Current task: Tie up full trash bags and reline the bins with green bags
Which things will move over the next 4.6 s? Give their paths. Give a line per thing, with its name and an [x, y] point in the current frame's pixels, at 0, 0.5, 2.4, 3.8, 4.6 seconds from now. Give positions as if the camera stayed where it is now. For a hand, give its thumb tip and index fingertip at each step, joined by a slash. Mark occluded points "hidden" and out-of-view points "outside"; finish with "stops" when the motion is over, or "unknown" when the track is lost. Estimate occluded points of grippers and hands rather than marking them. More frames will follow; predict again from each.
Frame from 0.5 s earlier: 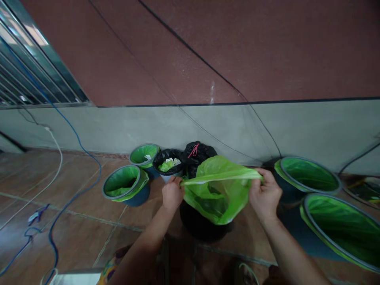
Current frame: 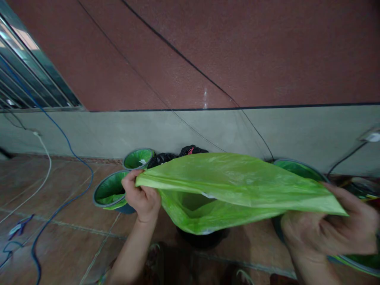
green plastic trash bag: [229, 192] [206, 180] [197, 219] [204, 217] [202, 214]
left hand: [147, 177]/[147, 169] [166, 181]/[165, 171] [178, 209]/[179, 205] [188, 200]/[187, 199] [187, 193]/[189, 188]
right hand: [308, 191]/[309, 177] [243, 193]/[235, 186] [199, 202]/[201, 206] [214, 192]/[213, 189] [207, 189]/[207, 186]

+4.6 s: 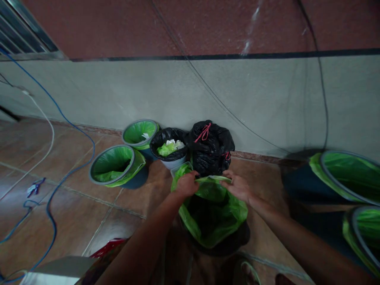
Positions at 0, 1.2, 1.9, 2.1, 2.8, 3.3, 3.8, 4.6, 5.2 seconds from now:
left hand: [195, 184]/[197, 177] [179, 186]/[179, 185] [214, 182]/[215, 181] [212, 180]/[213, 180] [215, 189]/[220, 172] [227, 189]/[229, 191] [228, 189]/[230, 191] [237, 200]/[239, 205] [226, 247]/[226, 232]
right hand: [221, 181]/[221, 176] [240, 190]/[243, 199] [242, 193]/[243, 197] [242, 193]/[240, 197] [244, 207]/[236, 201] [254, 223]/[244, 211] [251, 238]/[243, 232] unknown

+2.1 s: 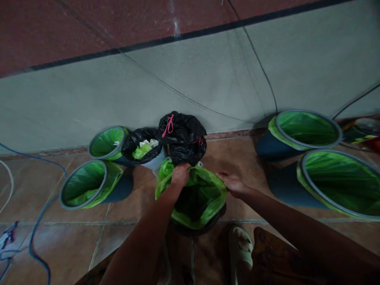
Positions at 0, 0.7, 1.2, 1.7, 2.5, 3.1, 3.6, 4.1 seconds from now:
left hand: [189, 170]/[190, 169] [191, 178]/[193, 160] [202, 174]/[205, 174] [203, 173]/[206, 174] [212, 181]/[215, 185] [208, 225]/[206, 212] [211, 230]/[206, 218] [204, 226]/[202, 232]
right hand: [213, 173]/[214, 177] [215, 186]/[210, 182] [225, 197]/[218, 188] [227, 210]/[222, 207] unknown

